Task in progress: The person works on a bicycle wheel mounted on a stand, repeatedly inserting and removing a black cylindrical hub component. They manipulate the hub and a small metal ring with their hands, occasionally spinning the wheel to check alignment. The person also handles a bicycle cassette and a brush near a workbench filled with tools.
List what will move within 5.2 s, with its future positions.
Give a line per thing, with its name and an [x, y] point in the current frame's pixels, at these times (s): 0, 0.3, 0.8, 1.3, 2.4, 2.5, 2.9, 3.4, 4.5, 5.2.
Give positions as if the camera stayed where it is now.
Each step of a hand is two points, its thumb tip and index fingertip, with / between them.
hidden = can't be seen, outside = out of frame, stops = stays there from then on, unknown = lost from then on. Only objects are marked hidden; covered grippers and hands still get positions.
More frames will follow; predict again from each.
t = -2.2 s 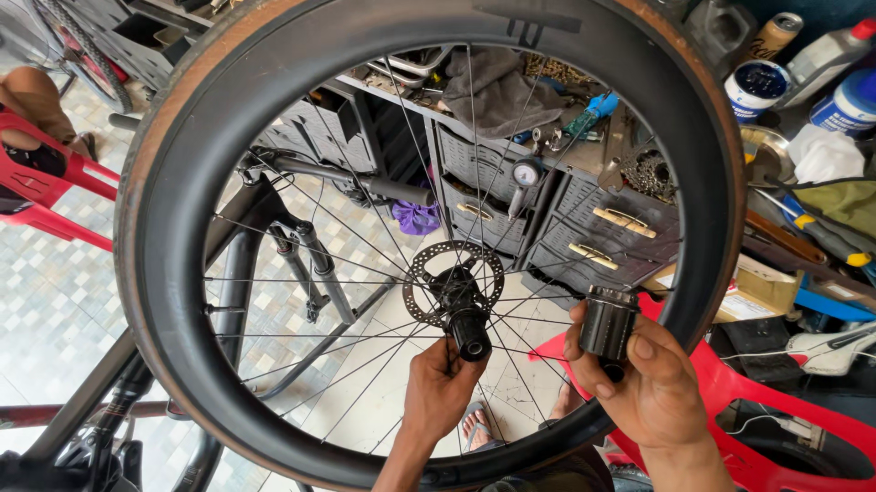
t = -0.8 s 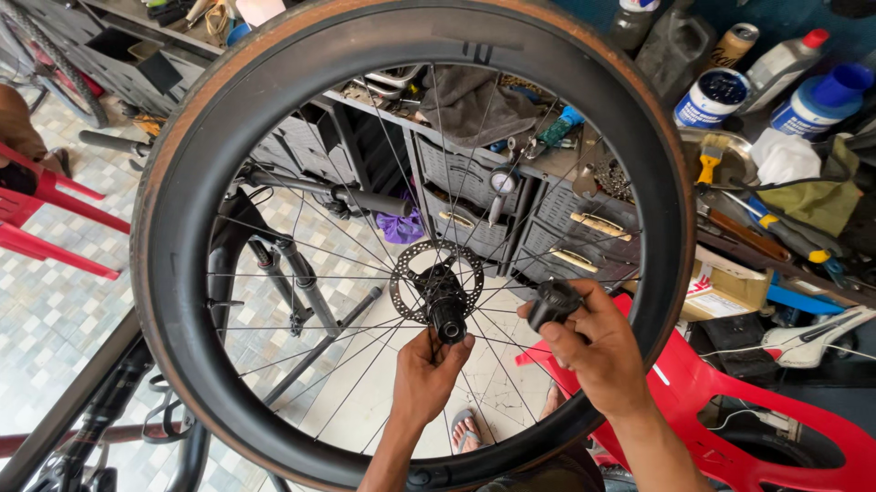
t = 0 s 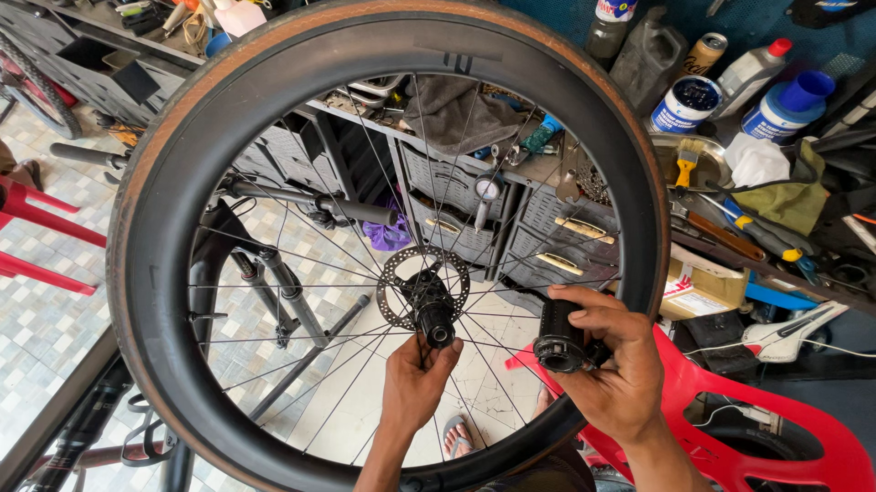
black bicycle wheel with tan-wall tire: [408, 267] [406, 265] [406, 266] [408, 267] [404, 267] [404, 266] [393, 266] [416, 270] [426, 267] [426, 265]
black cylindrical freehub body: [561, 335] [560, 327] [550, 318] [538, 318] [537, 320] [545, 318] [685, 210] [667, 210] hidden hidden
black cylindrical freehub body: [437, 325] [437, 325] [437, 325] [437, 325] [437, 325] [437, 325] [437, 325] [437, 325] [455, 338] [488, 360]
small black axle end cap: [597, 353] [595, 347] [588, 342] [579, 338] [583, 338] [589, 335] hidden hidden hidden hidden
left hand: [458, 343]/[444, 361] [457, 342]/[443, 362] [458, 342]/[443, 362] [459, 343]/[445, 361] [458, 342]/[443, 362] [457, 342]/[443, 360] [454, 334]/[440, 357] [467, 334]/[449, 356] [451, 336]/[449, 348] [472, 345]/[468, 362]
right hand: [544, 355]/[583, 318] [542, 348]/[579, 305] [538, 338]/[567, 300] [535, 343]/[553, 299] [537, 336]/[551, 302] [541, 333]/[560, 300] [674, 217]/[706, 199] [657, 216]/[683, 199] [453, 355]/[454, 316] [483, 377]/[489, 334]

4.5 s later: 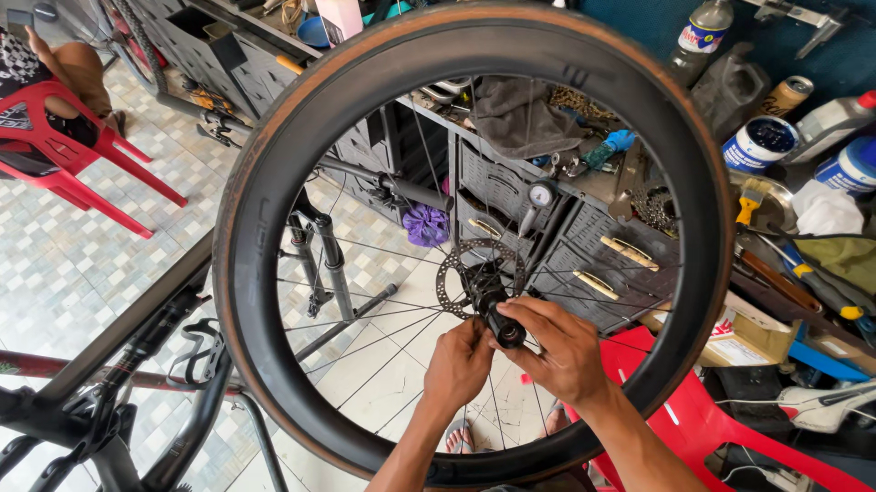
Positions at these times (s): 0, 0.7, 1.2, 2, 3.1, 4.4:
black bicycle wheel with tan-wall tire: [476, 260] [480, 257] [460, 264] stops
black cylindrical freehub body: [505, 327] [536, 355] [565, 360] [543, 353] [541, 370] [548, 358]
left hand: [490, 330]/[485, 342] [513, 341]/[504, 357] [487, 307]/[470, 337] stops
right hand: [496, 345]/[505, 308] [522, 372]/[537, 331] [542, 378]/[566, 333] [521, 373]/[546, 323] [535, 402]/[544, 345] [531, 375]/[552, 326]

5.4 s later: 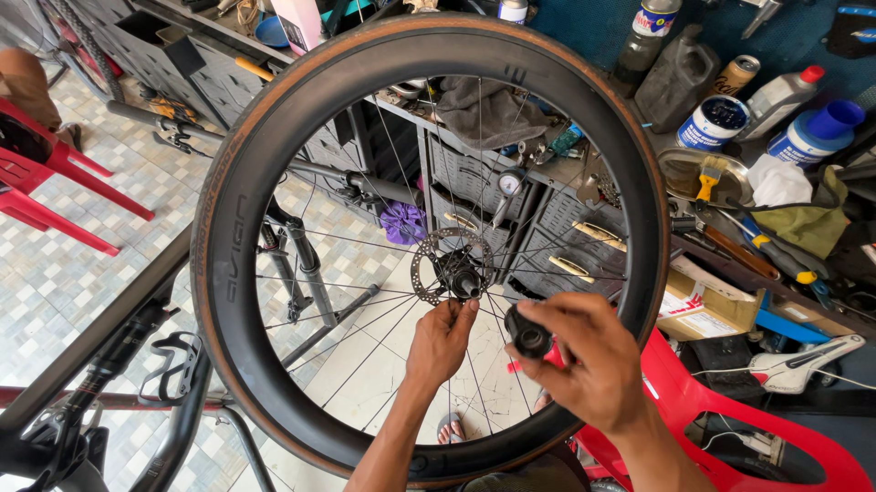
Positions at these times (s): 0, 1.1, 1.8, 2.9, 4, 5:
black cylindrical freehub body: [528, 331] [500, 296] [487, 308] [494, 302] [494, 296] [486, 296]
left hand: [474, 301]/[455, 331] [476, 304]/[463, 329] [473, 311]/[464, 327] [482, 316]/[465, 331] [485, 313]/[465, 330] [475, 315]/[464, 328]
right hand: [520, 353]/[531, 304] [493, 319]/[507, 275] [481, 323]/[494, 290] [483, 319]/[504, 285] [487, 316]/[500, 278] [473, 313]/[492, 276]

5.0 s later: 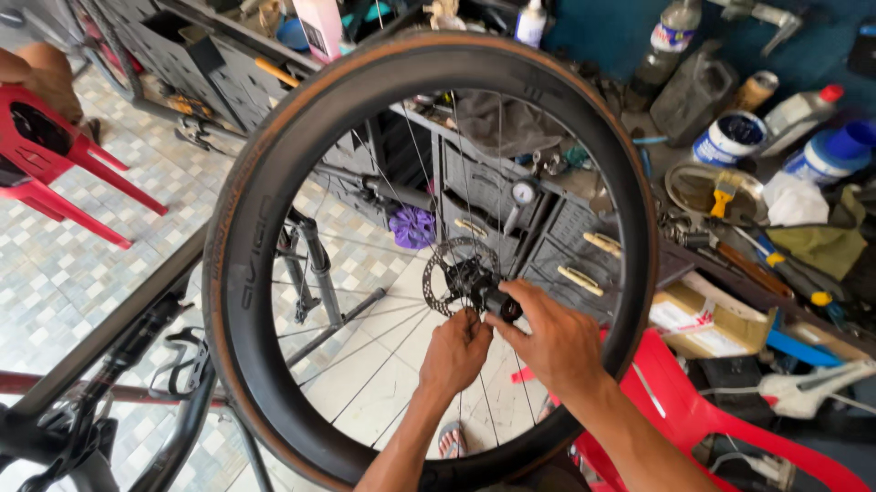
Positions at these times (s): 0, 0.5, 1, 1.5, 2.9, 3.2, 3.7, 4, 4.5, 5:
black bicycle wheel with tan-wall tire: [443, 269] [464, 266] [467, 259] [462, 257] [459, 260] [481, 279] [489, 288] [486, 288] [456, 256] [462, 270]
black cylindrical freehub body: [502, 305] [490, 312] [489, 304] [506, 306] [567, 338] [589, 400] [594, 426] [590, 419] [526, 313] [491, 288]
left hand: [487, 323]/[476, 336] [481, 333]/[474, 338] [487, 329]/[478, 337] [498, 330]/[489, 335] [531, 352]/[515, 364] [545, 399]/[527, 387] [550, 424]/[523, 391] [543, 415]/[517, 380] [514, 344]/[496, 347] [490, 324]/[479, 326]
right hand: [488, 320]/[509, 284] [479, 333]/[499, 294] [479, 325]/[499, 287] [485, 332]/[529, 295] [545, 358]/[569, 335] [561, 412]/[588, 376] [575, 438]/[592, 393] [588, 430]/[569, 399] [502, 322]/[540, 317] [490, 311]/[499, 259]

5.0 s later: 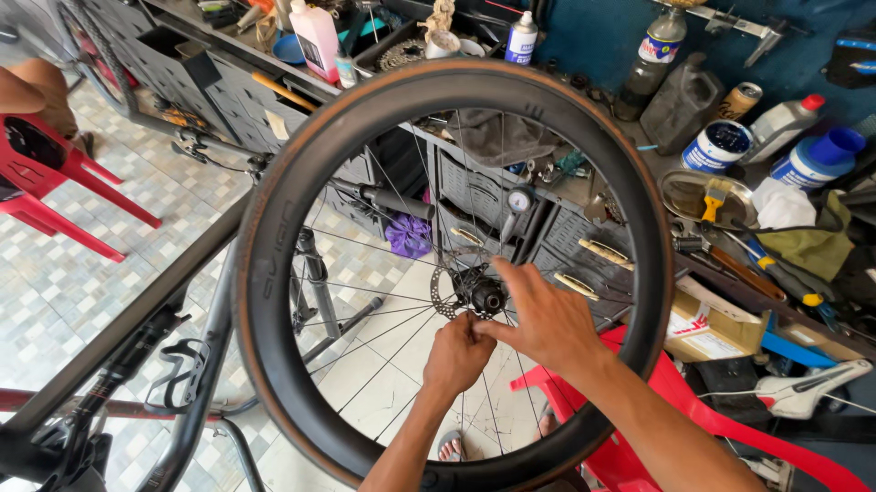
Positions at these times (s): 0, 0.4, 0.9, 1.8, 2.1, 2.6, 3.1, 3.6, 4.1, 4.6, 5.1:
black bicycle wheel with tan-wall tire: [458, 280] [470, 281] [464, 280] [448, 276] [444, 275] [436, 274] [439, 277] stops
black cylindrical freehub body: [687, 242] [687, 242] [687, 242] [686, 244] [692, 242] [662, 256] [580, 276] [568, 286] [557, 297] [557, 302] [562, 304]
black cylindrical freehub body: [487, 297] [480, 288] [478, 287] [464, 295] stops
left hand: [487, 333]/[476, 335] [488, 331]/[478, 333] [487, 325]/[471, 333] [471, 324]/[460, 329] [467, 324]/[454, 330] [467, 326]/[454, 333] [467, 333]/[451, 340] stops
right hand: [487, 320]/[494, 268] [487, 323]/[486, 280] [489, 318]/[487, 282] [678, 260]/[691, 230] [677, 250]/[692, 240] [677, 274]/[624, 264] [559, 299]/[573, 272] [551, 308]/[564, 273] [547, 319]/[556, 288] [554, 321]/[563, 299] [556, 321]/[575, 301]

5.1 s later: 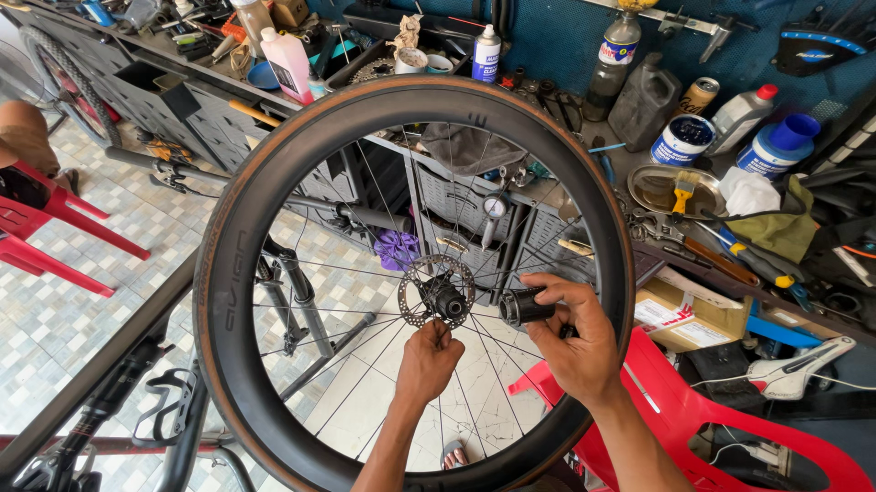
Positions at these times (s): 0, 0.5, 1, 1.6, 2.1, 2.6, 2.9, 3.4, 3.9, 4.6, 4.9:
black bicycle wheel with tan-wall tire: [423, 287] [423, 289] [418, 290] [419, 291] [427, 287] [473, 279] [478, 277] [443, 283] [425, 288] stops
black cylindrical freehub body: [526, 306] [547, 316] [561, 313] [559, 318] [597, 297] [730, 307] [713, 310] [649, 306] [616, 300] [617, 272] [615, 270]
small black axle end cap: hidden hidden hidden hidden hidden [732, 363] [720, 362] [663, 353] [635, 348] [623, 337] [622, 339]
left hand: [454, 343]/[439, 350] [454, 344]/[439, 350] [451, 345]/[434, 352] [450, 346]/[434, 354] [463, 342]/[452, 348] [501, 338]/[487, 341] [505, 338]/[492, 343] [475, 341]/[462, 346] [461, 342]/[446, 349] stops
right hand: [530, 323]/[545, 301] [534, 327]/[560, 296] [540, 330]/[566, 295] [536, 330]/[566, 296] [607, 317]/[597, 286] [772, 329]/[703, 300] [750, 327]/[686, 294] [685, 318]/[624, 293] [651, 313]/[595, 287] [644, 287]/[595, 268] [644, 288]/[592, 268]

